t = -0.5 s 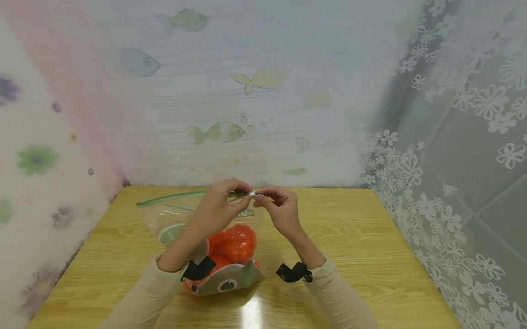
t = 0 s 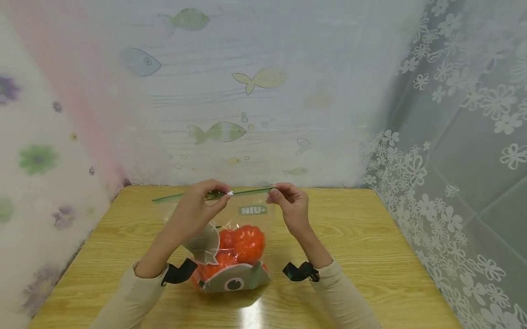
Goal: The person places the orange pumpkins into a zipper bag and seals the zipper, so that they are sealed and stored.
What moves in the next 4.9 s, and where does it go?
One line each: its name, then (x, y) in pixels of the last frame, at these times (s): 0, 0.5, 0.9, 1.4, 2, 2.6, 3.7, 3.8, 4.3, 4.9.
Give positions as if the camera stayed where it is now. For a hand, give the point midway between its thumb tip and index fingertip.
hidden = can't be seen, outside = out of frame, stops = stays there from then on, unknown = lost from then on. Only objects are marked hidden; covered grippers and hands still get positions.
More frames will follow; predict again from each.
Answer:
clear zipper bag of orange pumpkins: (225, 240) (225, 239) (225, 239) (228, 239) (230, 243) (231, 244) (232, 243) (231, 241) (229, 236) (228, 227)
left hand: (229, 197) (231, 195) (228, 197) (225, 198) (216, 200) (211, 203) (205, 205) (205, 202) (205, 197) (187, 186)
right hand: (268, 190) (245, 195) (246, 196) (245, 193) (243, 199) (242, 202) (248, 202) (245, 201) (237, 200) (241, 189)

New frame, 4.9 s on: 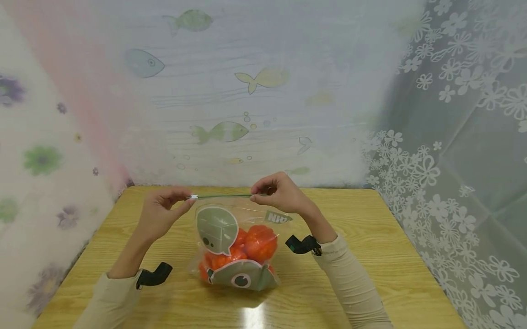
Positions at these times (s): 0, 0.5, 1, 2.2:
clear zipper bag of orange pumpkins: (238, 241) (237, 241) (239, 242) (233, 211)
left hand: (191, 200) (185, 196) (185, 197) (177, 173)
right hand: (249, 200) (267, 202) (283, 208) (273, 183)

